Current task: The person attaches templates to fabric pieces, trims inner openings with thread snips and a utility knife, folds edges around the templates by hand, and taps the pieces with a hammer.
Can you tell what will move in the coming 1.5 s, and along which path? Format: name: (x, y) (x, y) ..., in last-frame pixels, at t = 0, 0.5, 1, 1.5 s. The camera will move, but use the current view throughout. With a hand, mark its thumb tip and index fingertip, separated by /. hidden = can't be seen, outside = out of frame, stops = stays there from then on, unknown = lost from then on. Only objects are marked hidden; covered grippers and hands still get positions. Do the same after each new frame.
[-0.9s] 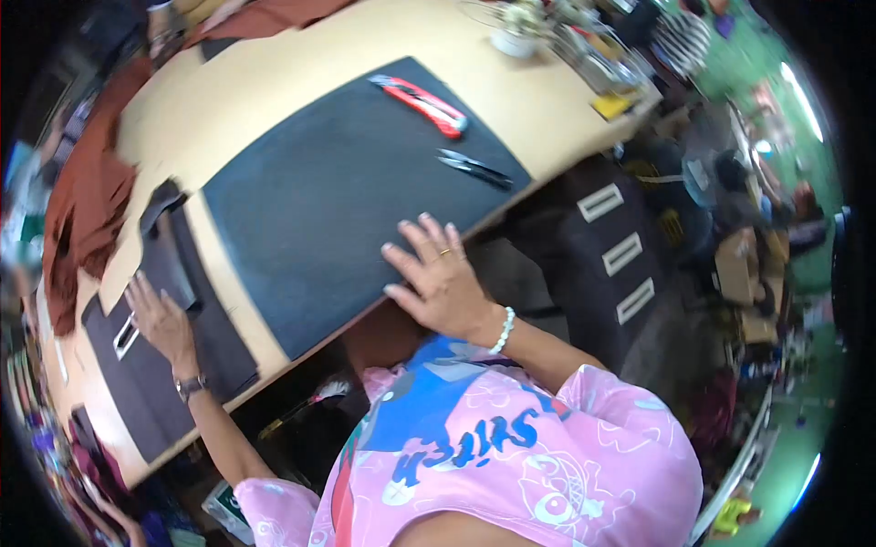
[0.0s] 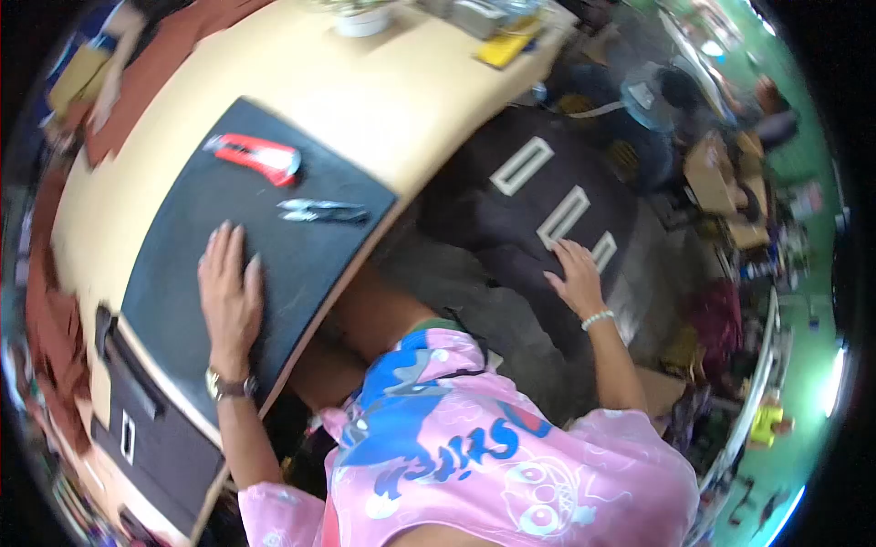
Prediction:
dark fabric piece with white rectangular template: (582, 280) (569, 302) (581, 268) (562, 280)
left hand: (250, 261)/(235, 229) (254, 263)/(231, 234) (251, 266)/(232, 239) (554, 252)/(567, 213)
right hand: (551, 273)/(558, 247) (567, 270)/(578, 266) (627, 207)/(627, 203) (571, 244)/(569, 237)

